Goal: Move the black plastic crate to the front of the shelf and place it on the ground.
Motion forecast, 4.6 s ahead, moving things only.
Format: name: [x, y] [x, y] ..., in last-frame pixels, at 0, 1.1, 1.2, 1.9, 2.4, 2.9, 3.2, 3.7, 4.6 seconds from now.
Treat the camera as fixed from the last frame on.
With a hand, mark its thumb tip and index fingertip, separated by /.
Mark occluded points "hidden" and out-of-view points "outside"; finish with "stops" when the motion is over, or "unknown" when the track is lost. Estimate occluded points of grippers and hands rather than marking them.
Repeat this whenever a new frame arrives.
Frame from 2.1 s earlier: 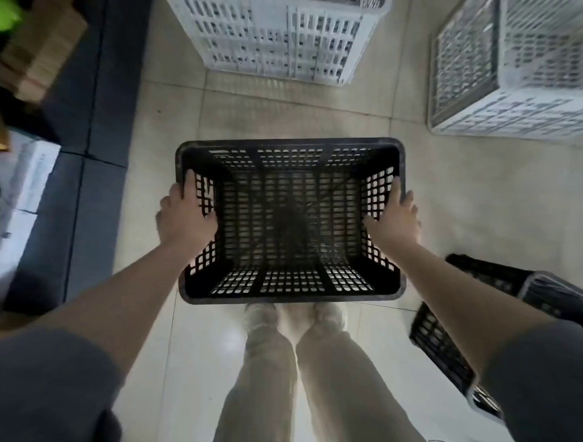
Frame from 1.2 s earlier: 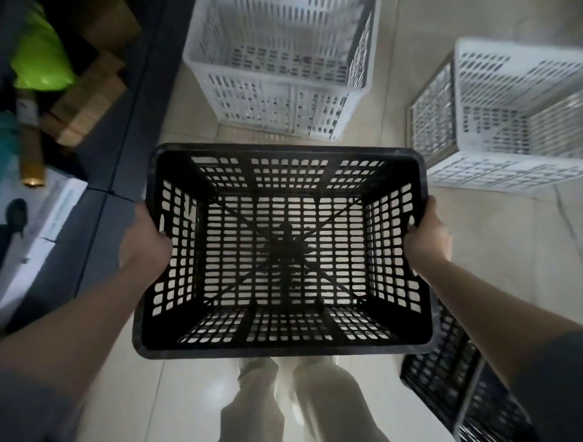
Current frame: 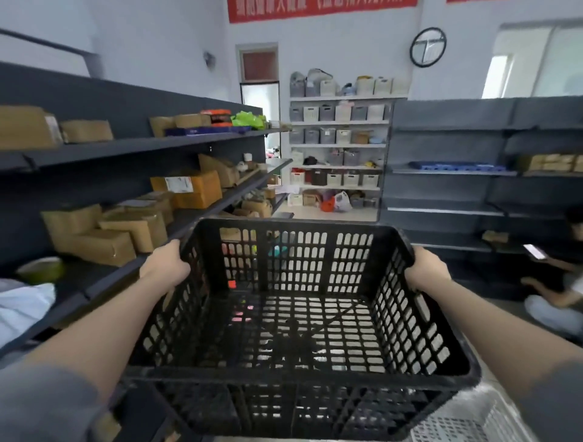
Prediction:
black plastic crate with fine slots: [296, 333] hidden hidden hidden hidden hidden hidden outside hidden
right hand: [410, 268]/[410, 260] [211, 311]/[199, 306] [180, 351]/[168, 343] unknown

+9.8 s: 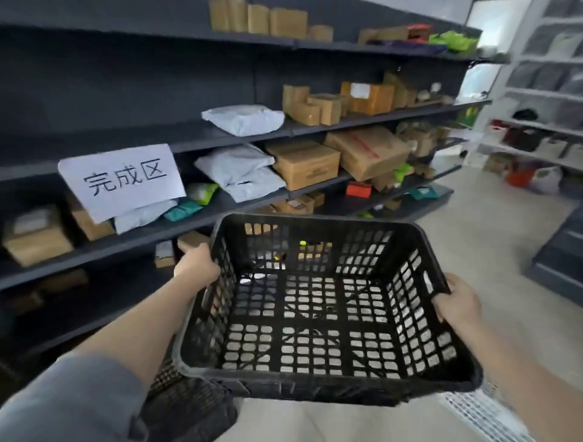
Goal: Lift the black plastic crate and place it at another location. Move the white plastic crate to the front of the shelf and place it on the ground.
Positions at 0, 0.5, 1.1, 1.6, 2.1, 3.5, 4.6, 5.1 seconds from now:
black plastic crate with ribbed base: [321, 310] [181, 316] [137, 373] [155, 393] [158, 396] [177, 380] stops
left hand: [215, 263]/[207, 254] [49, 311]/[44, 303] [2, 406]/[4, 389] [43, 420]/[41, 404] [44, 423]/[41, 408] [201, 237]/[194, 222] [380, 181]/[377, 173] [398, 195]/[395, 189]
right hand: [439, 300]/[432, 280] [261, 271]/[252, 258] [201, 310]/[203, 297] [207, 334]/[213, 324] [209, 336]/[213, 328] [251, 243]/[267, 237] [415, 201]/[434, 204] [433, 216]/[447, 221]

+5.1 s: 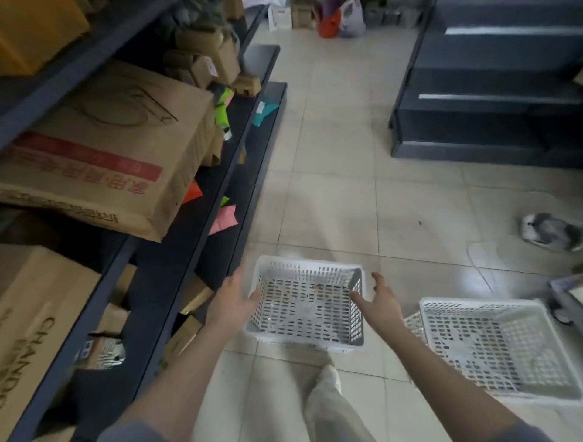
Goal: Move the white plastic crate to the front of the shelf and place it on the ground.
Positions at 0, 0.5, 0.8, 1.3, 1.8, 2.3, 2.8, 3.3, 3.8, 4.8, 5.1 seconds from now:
white plastic crate with notched corners: [305, 303] [305, 303] [305, 303] [306, 302] [310, 291] [316, 226] [335, 209] outside hidden hidden hidden
left hand: [261, 286]/[242, 261] [259, 284]/[247, 275] [261, 294]/[248, 284] [254, 296]/[250, 291] [248, 283]/[245, 279] [223, 208]/[223, 205] [183, 199]/[169, 202] outside unknown
right hand: [351, 291]/[372, 274] [352, 281]/[369, 271] [354, 299]/[370, 289] [362, 306]/[365, 303] [376, 279]/[378, 276] [407, 208]/[409, 207] [438, 144]/[435, 143] [439, 199]/[428, 190] unknown

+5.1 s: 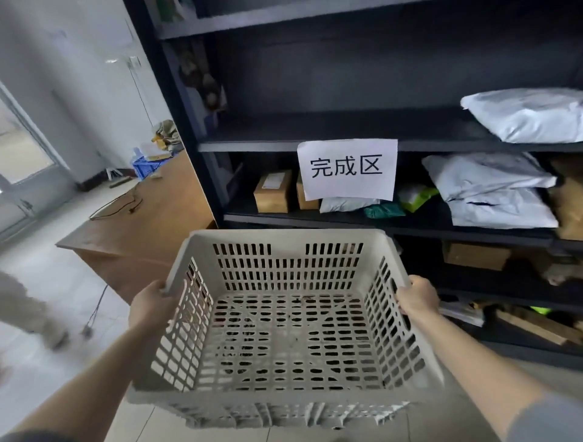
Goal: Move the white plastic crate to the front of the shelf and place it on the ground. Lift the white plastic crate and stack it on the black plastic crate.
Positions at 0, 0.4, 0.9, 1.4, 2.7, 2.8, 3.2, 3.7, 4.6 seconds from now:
white plastic crate with notched corners: [287, 328] [277, 281] [266, 276] [264, 278] stops
left hand: [174, 296]/[175, 290] [194, 272]/[193, 260] [207, 270]/[207, 261] [210, 281]/[211, 273] [262, 236]/[261, 224] [280, 227]/[280, 215] [352, 256]/[362, 239] outside unknown
right hand: [404, 291]/[397, 288] [375, 283]/[373, 275] [354, 291]/[370, 280] [351, 296]/[367, 290] [352, 261]/[374, 250] [359, 253]/[383, 242] [426, 412]/[479, 429] unknown

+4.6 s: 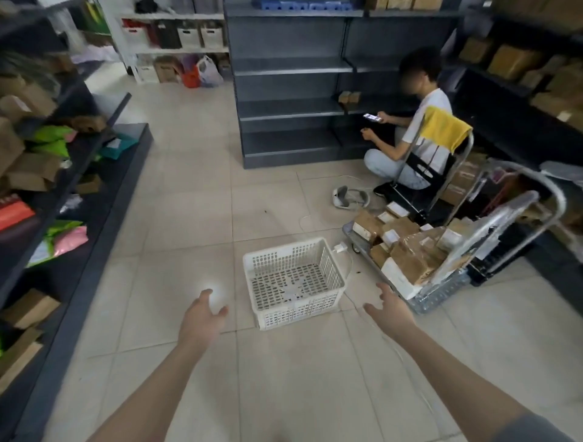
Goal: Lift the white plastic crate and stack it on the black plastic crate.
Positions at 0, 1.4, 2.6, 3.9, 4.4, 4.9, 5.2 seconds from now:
white plastic crate with rounded corners: [294, 283] [292, 276] [202, 192] hidden hidden hidden hidden
left hand: [226, 308]/[209, 293] [251, 289]/[246, 288] [91, 230]/[93, 236] unknown
right hand: [365, 304]/[378, 284] [333, 266]/[333, 265] [255, 144]/[256, 146] outside unknown

